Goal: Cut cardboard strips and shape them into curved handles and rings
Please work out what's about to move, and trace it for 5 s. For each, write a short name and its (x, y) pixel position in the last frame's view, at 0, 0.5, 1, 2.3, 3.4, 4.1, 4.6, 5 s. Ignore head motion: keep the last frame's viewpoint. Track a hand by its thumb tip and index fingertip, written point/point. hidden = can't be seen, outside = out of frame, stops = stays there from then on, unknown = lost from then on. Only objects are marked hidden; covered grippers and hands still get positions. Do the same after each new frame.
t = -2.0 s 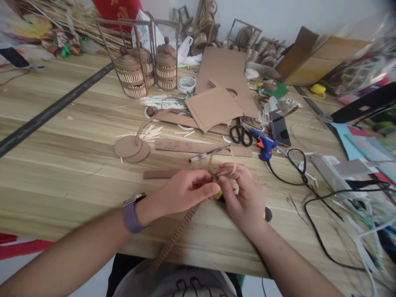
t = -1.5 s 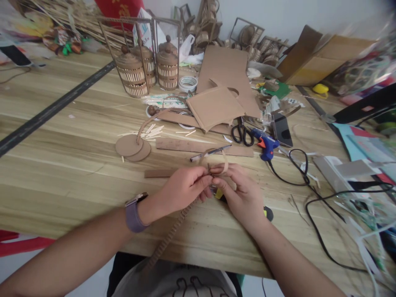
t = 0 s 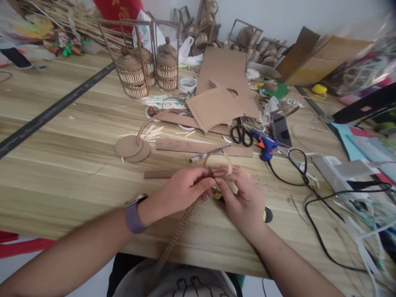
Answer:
long corrugated cardboard strip: (185, 218) (178, 220) (184, 219) (172, 223) (227, 191) (157, 109) (165, 117) (154, 130)
curled brown paper strip: (222, 155) (223, 156) (225, 153) (222, 153) (234, 149) (290, 132) (284, 158) (284, 158)
black and yellow utility knife: (241, 204) (241, 204) (241, 204) (241, 204) (241, 204) (241, 204) (247, 206) (274, 200)
short flat cardboard strip: (170, 174) (170, 174) (170, 174) (170, 174) (170, 174) (170, 174) (170, 174) (201, 172)
left hand: (217, 179)/(212, 190) (210, 181)/(209, 195) (215, 178)/(212, 189) (218, 185)/(213, 199) (243, 216)/(221, 226) (150, 112)/(152, 126) (151, 124)/(152, 123) (177, 163)/(176, 159)
right hand: (217, 178)/(213, 181) (216, 179)/(212, 182) (218, 179)/(215, 182) (226, 165)/(226, 174) (266, 146)/(256, 159) (294, 146)/(284, 146) (232, 195)/(230, 178) (246, 193)/(246, 183)

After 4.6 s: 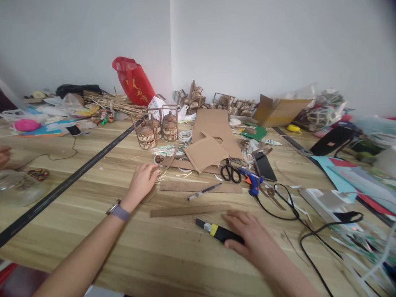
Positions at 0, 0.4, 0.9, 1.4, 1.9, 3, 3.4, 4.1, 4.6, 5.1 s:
long corrugated cardboard strip: (168, 163) (159, 173) (159, 173) (159, 173) (159, 173) (159, 173) (159, 173) (148, 166) (232, 205) (215, 223)
black and yellow utility knife: (229, 237) (249, 231) (270, 224) (270, 221) hidden hidden (268, 221) stops
thin white tape roll: hidden hidden hidden hidden hidden (184, 162) (216, 171) (229, 192) (307, 208) (243, 197)
short flat cardboard strip: (191, 210) (196, 209) (203, 205) (197, 194) (191, 195) stops
left hand: (157, 171)/(158, 169) (176, 202)/(176, 198) (178, 207)/(183, 209) (184, 193)/(179, 200) (200, 212)/(197, 218) (205, 218)/(198, 224) (198, 205)/(195, 209) (149, 174)/(152, 172) (183, 205)/(186, 205) (190, 223)/(196, 223)
right hand: (227, 233)/(223, 215) (239, 229)/(238, 220) (251, 214)/(253, 208) (243, 213)/(243, 213) (224, 182)/(223, 181) (181, 162)/(183, 160) (219, 175)/(221, 180) (224, 202)/(223, 203) (255, 216)/(257, 220) (224, 215)/(223, 219)

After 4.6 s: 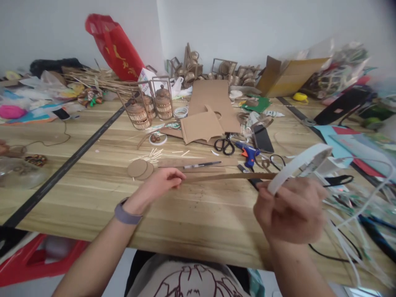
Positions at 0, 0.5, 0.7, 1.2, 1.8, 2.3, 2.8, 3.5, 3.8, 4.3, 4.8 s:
long corrugated cardboard strip: (228, 176) (211, 193) (237, 193) (241, 190) (244, 198) (250, 198) (249, 198) (249, 197) (248, 196) (248, 197) (239, 196)
thin white tape roll: (301, 172) (236, 166) (206, 173) (207, 171) (204, 170) (208, 174) (206, 177) (205, 176) (208, 185) (208, 192) (200, 177)
left hand: (179, 179)/(183, 179) (188, 194)/(194, 194) (188, 193)/(194, 195) (198, 178)/(197, 172) (195, 172)/(194, 171) (198, 175)/(196, 175) (196, 176)/(197, 174) (193, 171)/(190, 170) (203, 184)/(202, 180) (202, 181)/(206, 182) (198, 178)/(201, 172)
right hand: (247, 184)/(249, 186) (217, 185)/(215, 188) (201, 181)/(201, 183) (204, 181)/(203, 183) (210, 179)/(212, 169) (217, 174)/(214, 173) (214, 176)/(210, 176) (212, 180)/(208, 179) (211, 184)/(204, 179) (210, 184)/(204, 178) (201, 190)/(206, 184)

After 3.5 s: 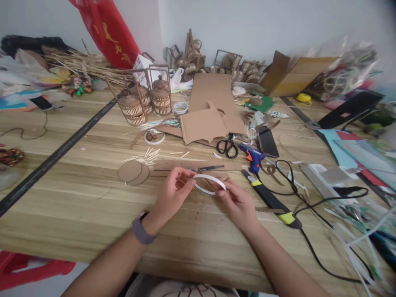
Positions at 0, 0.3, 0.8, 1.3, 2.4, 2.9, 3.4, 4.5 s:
long corrugated cardboard strip: (257, 210) (256, 209) (256, 209) (245, 207) (235, 201) (228, 199) (209, 215) (209, 219)
thin white tape roll: (209, 185) (212, 197) (212, 205) (203, 186) (224, 188) (248, 205) (238, 226) (229, 234)
left hand: (195, 179)/(191, 177) (207, 196)/(206, 190) (206, 193)/(209, 192) (201, 188)/(205, 180) (211, 202)/(216, 191) (208, 183)/(206, 186) (183, 218)/(187, 215) (185, 225)/(190, 218)
right hand: (218, 191)/(212, 188) (215, 196)/(208, 189) (215, 196)/(207, 188) (204, 201)/(210, 194) (234, 191)/(231, 191) (252, 180)/(251, 185) (233, 198)/(235, 202) (218, 205)/(221, 209)

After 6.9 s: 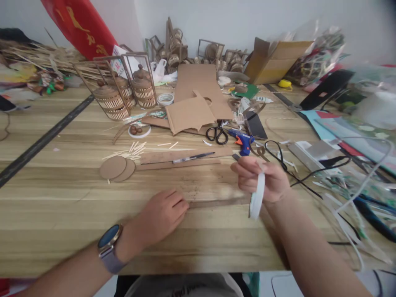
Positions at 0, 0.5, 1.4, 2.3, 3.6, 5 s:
long corrugated cardboard strip: (220, 203) (221, 202) (211, 204) (201, 205) (203, 205) (216, 201)
thin white tape roll: (257, 195) (238, 190) (207, 215) (201, 215) (201, 213) (200, 209)
left hand: (185, 207)/(184, 211) (179, 205)/(187, 208) (168, 204)/(179, 197) (166, 205)/(172, 205) (169, 205)/(170, 209) (157, 212)/(156, 219)
right hand: (258, 167)/(258, 174) (227, 162)/(234, 166) (187, 205)/(192, 206) (177, 203)/(182, 208) (177, 205)/(184, 210) (177, 205)/(185, 209)

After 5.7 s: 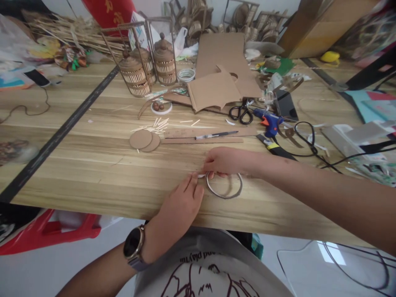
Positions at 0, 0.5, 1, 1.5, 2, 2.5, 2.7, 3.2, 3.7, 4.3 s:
thin white tape roll: (224, 181) (250, 186) (273, 191) (272, 189) (272, 188) (271, 188) (271, 187) (269, 186) (268, 185) (263, 189)
left hand: (191, 195)/(197, 190) (191, 195)/(198, 187) (192, 191)/(201, 177) (193, 190)/(202, 176) (193, 190)/(202, 176) (194, 189)/(202, 177) (197, 189)/(202, 176) (209, 193)/(208, 175) (216, 175)/(215, 180) (227, 176)/(226, 178)
right hand: (204, 170)/(210, 180) (226, 177)/(234, 182) (244, 177)/(253, 180) (244, 174)/(250, 179) (242, 173)/(251, 179) (242, 173)/(250, 179) (243, 174)/(251, 180) (242, 175)/(250, 179) (241, 174)/(250, 182) (235, 175)/(243, 183)

